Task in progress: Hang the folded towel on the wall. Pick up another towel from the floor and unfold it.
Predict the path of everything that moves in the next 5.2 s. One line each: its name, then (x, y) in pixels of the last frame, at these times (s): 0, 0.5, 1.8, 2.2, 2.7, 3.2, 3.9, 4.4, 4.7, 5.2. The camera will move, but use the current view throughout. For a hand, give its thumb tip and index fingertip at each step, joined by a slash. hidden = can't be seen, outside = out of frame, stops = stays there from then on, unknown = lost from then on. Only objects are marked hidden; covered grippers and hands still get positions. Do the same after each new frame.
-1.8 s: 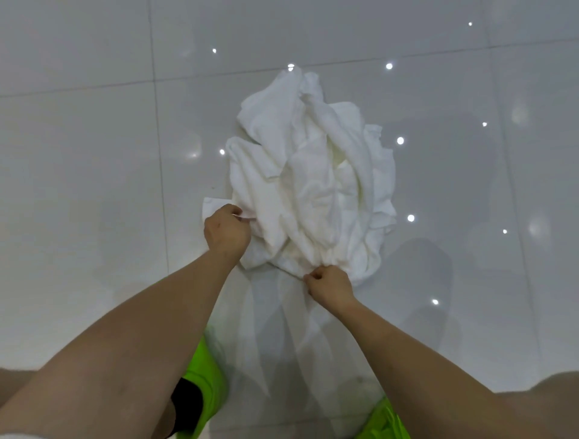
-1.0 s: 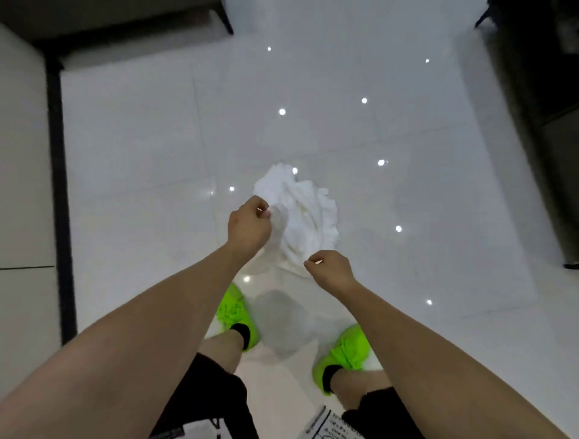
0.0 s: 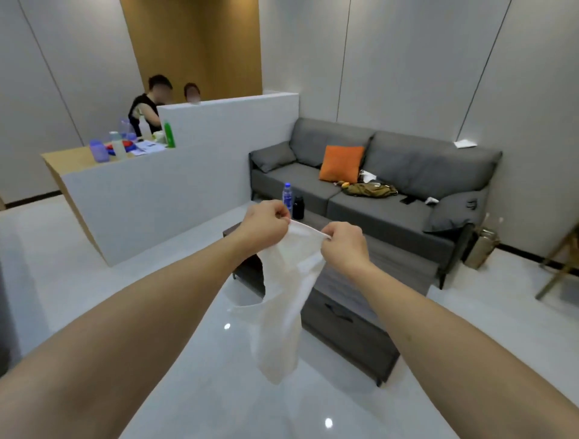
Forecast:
white towel: (280, 294) (361, 223) (387, 170) (362, 178) (306, 151) (307, 141) (368, 231) (390, 255) (376, 248) (355, 252)
left hand: (281, 220)/(287, 226) (380, 189)/(380, 179) (375, 125)/(374, 130) (325, 128)/(324, 132) (263, 109)/(263, 112) (281, 128)/(281, 129) (373, 259)/(375, 260) (391, 284)/(394, 285) (352, 255)/(356, 256) (332, 255)/(326, 258)
right hand: (329, 243)/(317, 239) (385, 172)/(378, 173) (381, 139)/(382, 147) (354, 147)/(361, 146) (318, 110)/(320, 113) (333, 129)/(329, 130) (411, 233)/(406, 237) (430, 252)/(431, 256) (393, 233)/(394, 236) (362, 234)/(363, 236)

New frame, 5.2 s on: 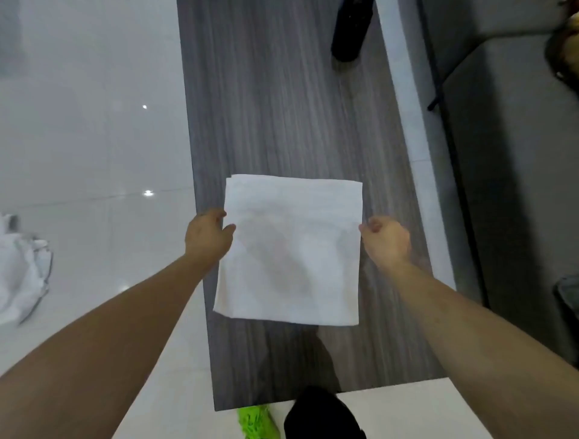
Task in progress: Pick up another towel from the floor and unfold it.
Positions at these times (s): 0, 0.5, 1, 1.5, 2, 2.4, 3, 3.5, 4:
white towel: (291, 251) (290, 247) (266, 283) outside hidden hidden hidden hidden hidden
left hand: (231, 225)/(223, 217) (239, 308)/(229, 316) (209, 317)/(195, 308) outside unknown
right hand: (363, 225)/(368, 226) (337, 308)/(341, 314) (296, 314)/(302, 307) outside unknown

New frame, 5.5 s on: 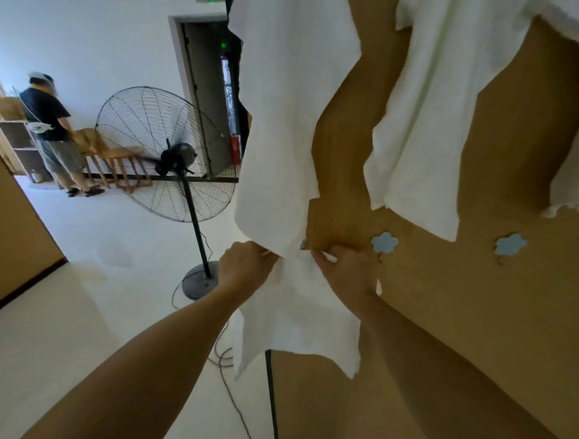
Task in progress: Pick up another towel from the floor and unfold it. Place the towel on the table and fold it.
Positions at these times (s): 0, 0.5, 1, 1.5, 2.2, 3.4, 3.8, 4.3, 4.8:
white towel: (299, 312) (290, 323) (272, 326) (252, 315) (244, 420) hidden hidden hidden hidden
left hand: (277, 242)/(262, 257) (282, 266)/(284, 279) (285, 277)/(289, 280) (267, 319)/(272, 315) outside unknown
right hand: (315, 249)/(328, 267) (304, 279)/(307, 290) (293, 275)/(291, 282) (284, 347)/(302, 345) unknown

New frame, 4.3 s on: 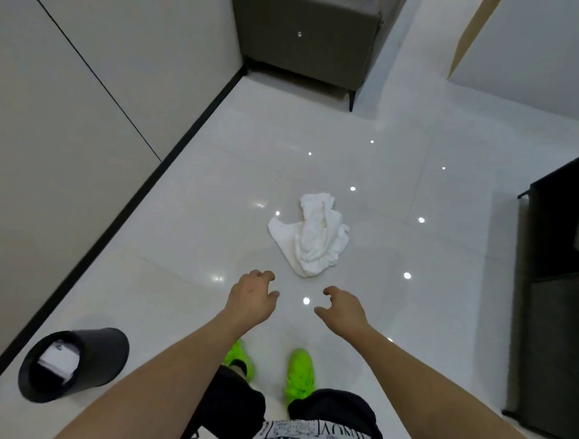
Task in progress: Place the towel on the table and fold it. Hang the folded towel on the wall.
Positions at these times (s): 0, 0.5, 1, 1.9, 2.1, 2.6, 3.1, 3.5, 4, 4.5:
white towel: (288, 243) (288, 243) (290, 253) (310, 190) (348, 122) (523, 193) outside outside outside outside
left hand: (276, 290)/(271, 276) (270, 211)/(268, 207) (281, 224)/(276, 214) (315, 152)/(326, 138) (353, 93)/(378, 74) outside outside unknown
right hand: (316, 308)/(325, 291) (297, 238)/(307, 236) (286, 230)/(292, 226) (328, 146)/(329, 146) (372, 75)/(369, 77) outside outside outside unknown

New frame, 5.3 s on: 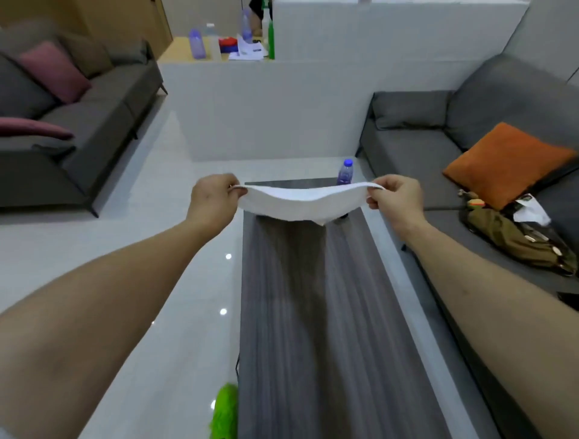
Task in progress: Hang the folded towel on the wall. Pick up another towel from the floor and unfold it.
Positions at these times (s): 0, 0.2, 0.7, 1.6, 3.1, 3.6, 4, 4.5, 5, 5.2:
white towel: (306, 203) (296, 277) (290, 402) (296, 315) (203, 401) outside hidden hidden hidden hidden
left hand: (241, 187)/(238, 195) (247, 291)/(243, 294) outside (245, 278)/(247, 277) (72, 346)/(73, 339) unknown
right hand: (372, 195)/(366, 193) (379, 282)/(366, 278) outside (346, 275)/(346, 275) (302, 319)/(299, 308) outside unknown

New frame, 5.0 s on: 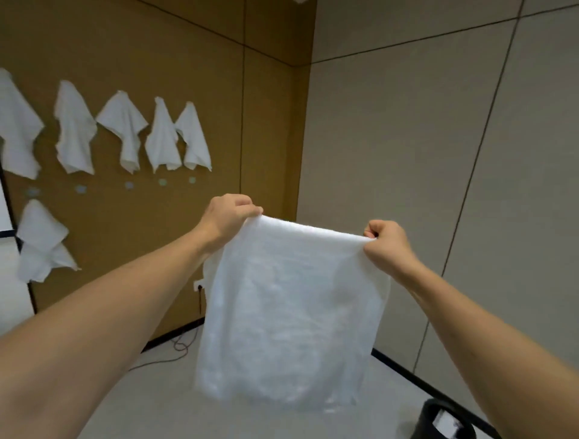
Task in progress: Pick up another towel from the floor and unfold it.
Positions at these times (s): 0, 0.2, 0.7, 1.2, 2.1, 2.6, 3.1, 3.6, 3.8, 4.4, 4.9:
white towel: (291, 312) (243, 278) (173, 240) (130, 222) (86, 218) (88, 227) (91, 233) (92, 232) (92, 232) hidden hidden
left hand: (259, 208)/(246, 223) (221, 206)/(216, 208) (144, 198)/(140, 197) (90, 187)/(96, 185) (61, 197)/(70, 189) (80, 212)/(79, 208) (80, 226)/(81, 229) (101, 222)/(109, 217) (134, 232)/(143, 229) (225, 380)/(250, 370) outside
right hand: (379, 249)/(376, 242) (303, 224)/(296, 222) (189, 199)/(193, 203) (142, 188)/(150, 191) (96, 191)/(88, 189) (92, 208)/(90, 204) (98, 229)/(95, 228) (117, 237)/(124, 231) (142, 250)/(155, 242) (221, 413)/(250, 420) outside

